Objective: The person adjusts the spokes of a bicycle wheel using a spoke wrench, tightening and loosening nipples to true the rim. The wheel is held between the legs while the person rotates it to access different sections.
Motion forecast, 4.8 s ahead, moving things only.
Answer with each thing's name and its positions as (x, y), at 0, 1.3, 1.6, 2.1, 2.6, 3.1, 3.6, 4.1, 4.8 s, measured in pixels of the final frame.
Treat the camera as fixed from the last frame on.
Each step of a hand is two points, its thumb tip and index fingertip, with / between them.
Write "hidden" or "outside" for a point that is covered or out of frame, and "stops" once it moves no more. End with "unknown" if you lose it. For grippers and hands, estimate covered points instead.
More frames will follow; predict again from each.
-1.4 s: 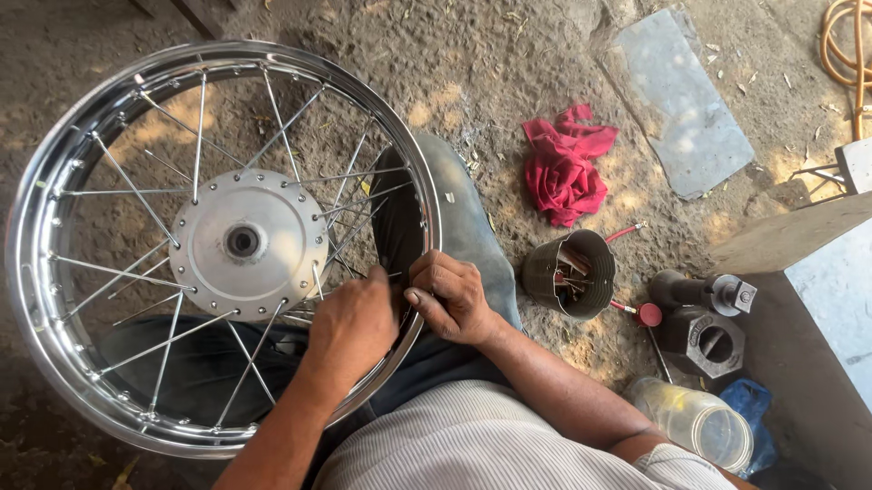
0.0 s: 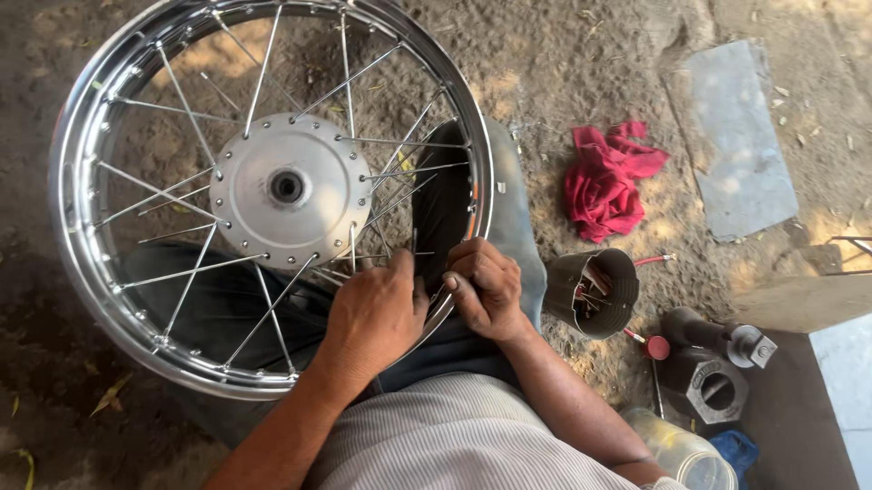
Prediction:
chrome spoked wheel: (278, 191) (284, 192) (279, 192) (280, 187) (298, 223) (238, 155) (267, 193) (290, 188) (291, 192)
flat metal spoke wrench: hidden (426, 293) (384, 279) (336, 239) hidden hidden hidden hidden hidden
left hand: (418, 290)/(403, 282) (422, 297)/(422, 283) (398, 285)/(396, 273) (352, 262)/(352, 248) (428, 288)/(424, 266) (423, 278)/(413, 264) (379, 269)/(381, 261) (331, 251)/(328, 245) (393, 202)/(381, 198)
right hand: (447, 273)/(453, 274) (442, 271)/(445, 271) (436, 267)/(445, 272) (423, 281)/(439, 276) (449, 332)/(436, 283) (587, 178)/(561, 202) (533, 171)/(539, 196) (474, 177)/(497, 198) (483, 187)/(499, 205)

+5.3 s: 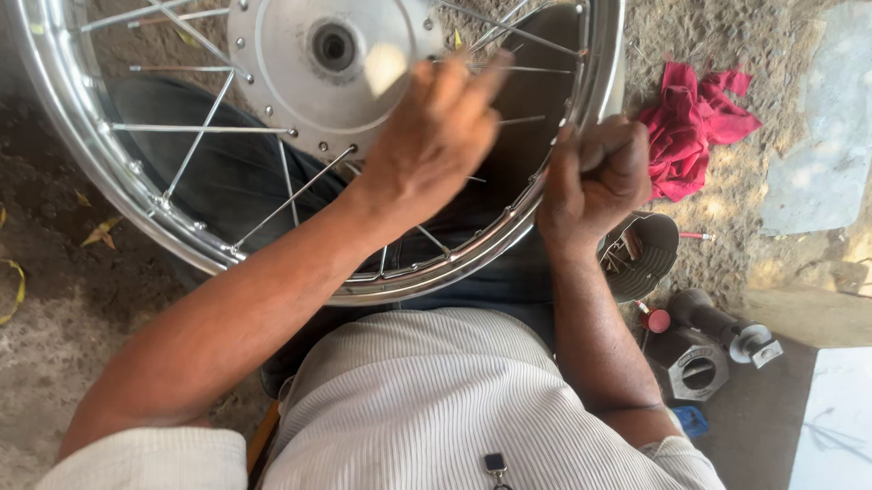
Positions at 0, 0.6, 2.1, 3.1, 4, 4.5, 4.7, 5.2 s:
chrome spoked wheel: (332, 48) (345, 68) (349, 76) (347, 76) (338, 98) (358, 102) (352, 106) (359, 99)
left hand: (471, 124)/(459, 127) (501, 105)/(484, 111) (505, 184)/(484, 192) (481, 158)/(472, 152) (500, 151)/(485, 160) (479, 223)/(482, 194) (477, 215)/(477, 195) (499, 238)/(485, 201)
right hand: (573, 128)/(590, 164) (578, 127)/(607, 84) (586, 138)/(611, 106) (589, 127)/(624, 79) (594, 179)/(594, 159) (526, 217)/(539, 227) (532, 212)/(538, 221) (536, 218)/(537, 226)

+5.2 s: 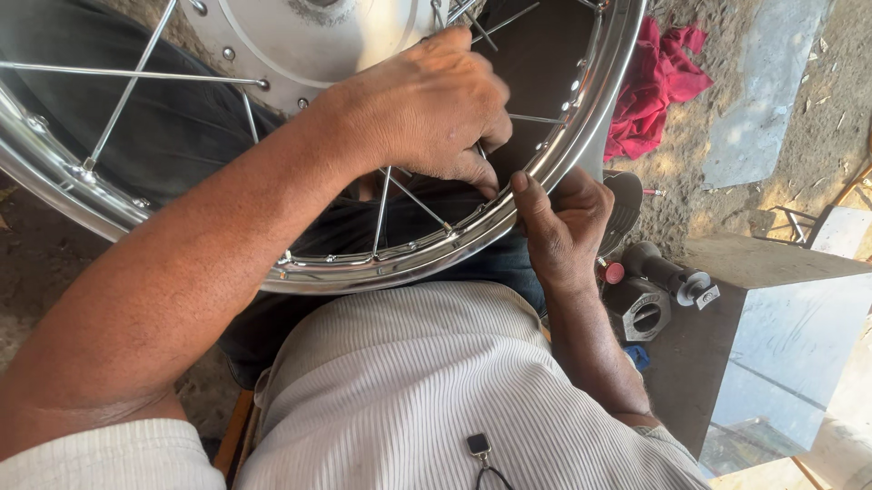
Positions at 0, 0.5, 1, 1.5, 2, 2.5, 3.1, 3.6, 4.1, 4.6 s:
chrome spoked wheel: (317, 14) (322, 63) (302, 75) outside outside outside (311, 53) (308, 53) (310, 46) (312, 47)
left hand: (482, 199)/(466, 157) (493, 190)/(479, 151) (491, 177)/(469, 143) (501, 104)/(523, 79) (512, 105)/(484, 118) (495, 117)/(451, 128) (518, 123)/(495, 108) (531, 114)/(511, 116) (521, 110)/(513, 125) (526, 112)/(504, 126)
right hand: (524, 177)/(523, 185) (521, 187)/(519, 190) (554, 192)/(541, 201) (594, 114)/(616, 107) (586, 93)/(589, 60) (600, 70)/(606, 58) (608, 146)/(611, 125) (595, 153)/(594, 123) (585, 131)/(591, 119) (580, 135)/(585, 122)

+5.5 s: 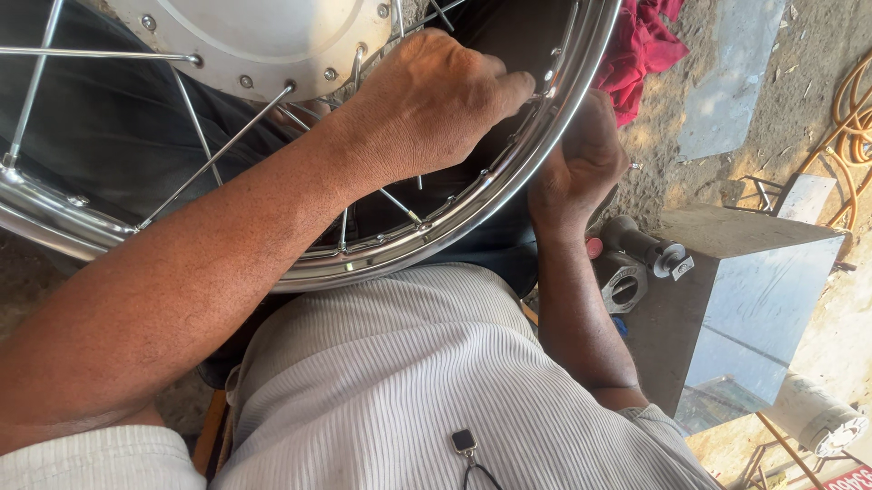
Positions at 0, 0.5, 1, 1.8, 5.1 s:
chrome spoked wheel: (266, 14) (269, 12) outside outside outside
left hand: (496, 92)/(497, 91) (489, 92)/(500, 90) (488, 87)/(512, 74) (502, 93)/(506, 69) unknown
right hand: (543, 114)/(553, 98) (547, 113)/(555, 102) (538, 103)/(552, 91) (545, 109)/(551, 103) (549, 122)/(555, 121)

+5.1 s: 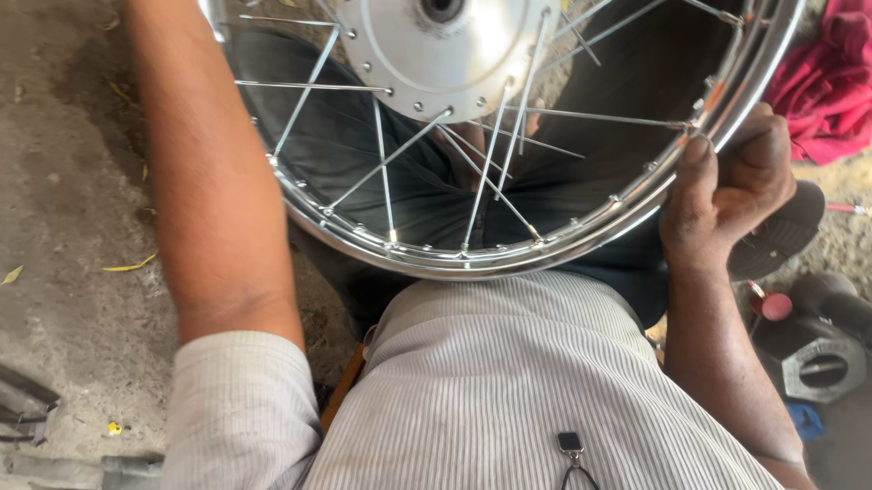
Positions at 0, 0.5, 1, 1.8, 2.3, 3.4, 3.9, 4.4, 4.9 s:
chrome spoked wheel: (440, 11) (450, 9) (468, 20) (447, 63) (473, 33) (652, 72) (569, 36) (461, 29) (452, 46)
flat metal spoke wrench: hidden hidden hidden hidden hidden (865, 238) (861, 221) (857, 204) (853, 187)
right hand: (702, 144)/(714, 143) (708, 138)/(718, 140) (740, 171)/(745, 165) (704, 192)/(714, 189) (743, 193)/(754, 175) (703, 179)/(735, 162) (730, 147)/(730, 145) (626, 186)/(625, 184) (819, 179)/(829, 180)

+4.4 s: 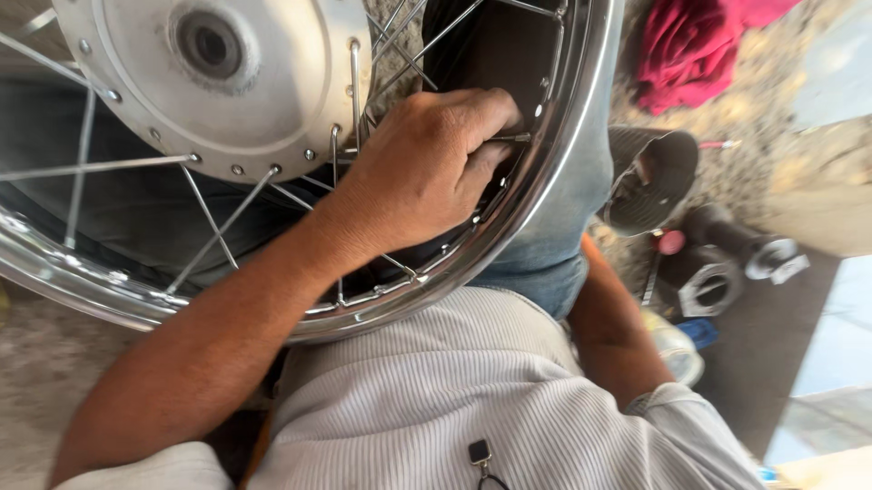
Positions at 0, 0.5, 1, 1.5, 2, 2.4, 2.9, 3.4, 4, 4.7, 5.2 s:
chrome spoked wheel: (210, 45) (227, 59) (233, 61) (244, 66) (250, 62) (237, 70) (243, 67) (241, 74) (230, 75) (233, 69) (233, 68)
flat metal spoke wrench: (687, 164) (682, 148) (519, 217) (503, 211) (509, 137) (584, 230) hidden hidden (597, 224) (554, 219) (504, 213)
left hand: (509, 147)/(504, 139) (491, 138)/(488, 153) (491, 147)/(490, 140) (491, 149)/(488, 145) (467, 140)/(488, 132) (477, 140)/(489, 142) (498, 153)/(481, 149) (497, 154)/(477, 164) (486, 145)/(488, 149) (497, 156)/(490, 143) (511, 148)/(486, 144)
right hand: (507, 159)/(507, 156) (659, 137)/(667, 137) (529, 184)/(537, 177) (526, 163)/(531, 164) (551, 93)/(578, 86) (675, 141)/(618, 160) (548, 154)/(553, 130) (549, 148)/(546, 149) (626, 187)/(612, 145) (553, 170)/(565, 169) (514, 179)/(529, 177)

